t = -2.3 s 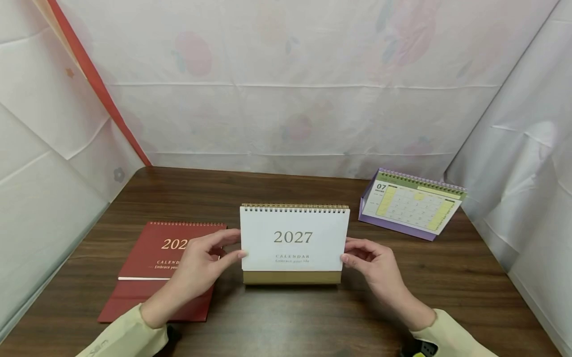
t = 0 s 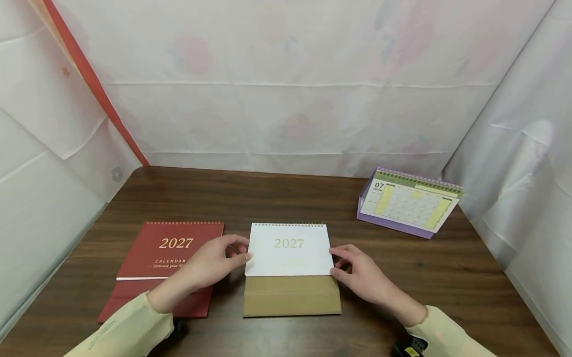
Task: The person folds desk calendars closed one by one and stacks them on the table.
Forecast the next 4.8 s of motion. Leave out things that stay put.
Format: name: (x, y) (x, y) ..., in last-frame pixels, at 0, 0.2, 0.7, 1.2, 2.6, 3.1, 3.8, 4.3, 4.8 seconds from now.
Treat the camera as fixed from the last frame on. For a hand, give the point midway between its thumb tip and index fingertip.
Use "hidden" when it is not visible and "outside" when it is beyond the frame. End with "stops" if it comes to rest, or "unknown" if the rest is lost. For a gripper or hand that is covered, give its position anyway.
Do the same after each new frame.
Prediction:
white 2027 desk calendar with tan base: (291, 268) (291, 267) (291, 268) (291, 268) (290, 268) (290, 268) (289, 267) (259, 267) (215, 266)
left hand: (244, 252) (244, 255) (260, 282) (261, 297) (249, 263) (242, 245) (240, 244) (214, 242) (175, 240)
right hand: (322, 262) (322, 265) (311, 277) (308, 293) (316, 276) (316, 276) (320, 255) (294, 253) (250, 253)

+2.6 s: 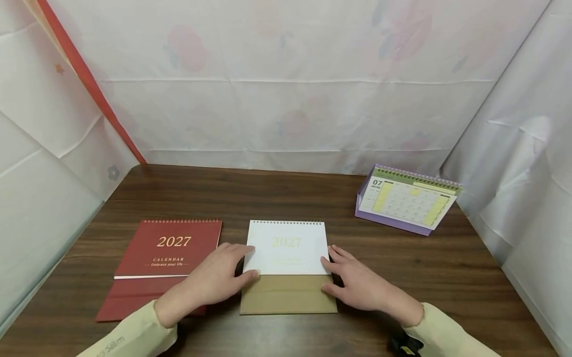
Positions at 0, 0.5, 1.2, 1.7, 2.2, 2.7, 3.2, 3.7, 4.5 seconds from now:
white 2027 desk calendar with tan base: (288, 266) (288, 265) (287, 264) (257, 265) (213, 264) (180, 265) (166, 268) (164, 268) hidden
left hand: (247, 261) (240, 243) (238, 242) (212, 240) (173, 238) (138, 236) (125, 241) (126, 240) unknown
right hand: (314, 273) (314, 273) (318, 253) (292, 251) (248, 251) (212, 256) (198, 263) (193, 271) unknown

